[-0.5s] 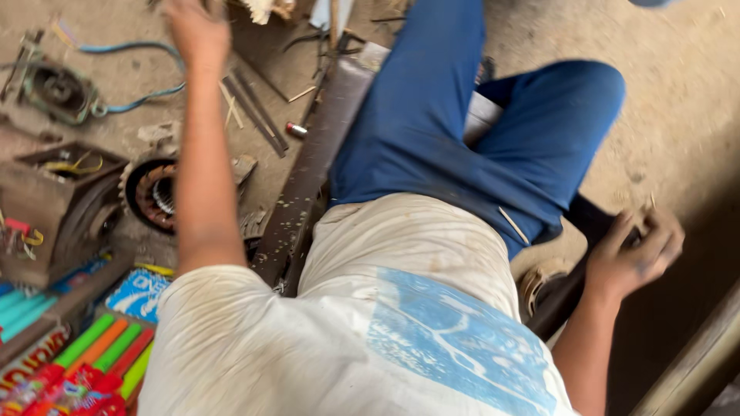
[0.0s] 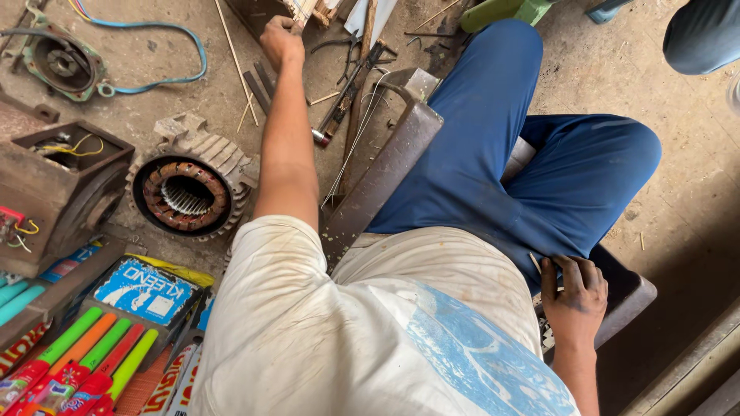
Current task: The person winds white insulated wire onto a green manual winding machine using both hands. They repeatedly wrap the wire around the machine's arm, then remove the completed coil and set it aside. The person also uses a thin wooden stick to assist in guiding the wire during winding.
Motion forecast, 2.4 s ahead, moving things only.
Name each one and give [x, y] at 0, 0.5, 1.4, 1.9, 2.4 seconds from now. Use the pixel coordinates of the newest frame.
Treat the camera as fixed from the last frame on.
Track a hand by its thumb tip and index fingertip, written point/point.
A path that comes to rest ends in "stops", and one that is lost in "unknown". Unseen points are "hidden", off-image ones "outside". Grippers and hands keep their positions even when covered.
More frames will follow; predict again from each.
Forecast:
long thin wooden stick: hidden [274, 48] [247, 46] [252, 49] outside
left hand: [301, 19]/[293, 19] [234, 87]/[227, 81] [279, 73]/[226, 38] [223, 87]/[212, 84] [160, 69]/[146, 66]
right hand: [546, 259]/[555, 257] [540, 240]/[551, 245] [619, 244]/[647, 244] [588, 240]/[611, 238] [574, 234]/[600, 227]

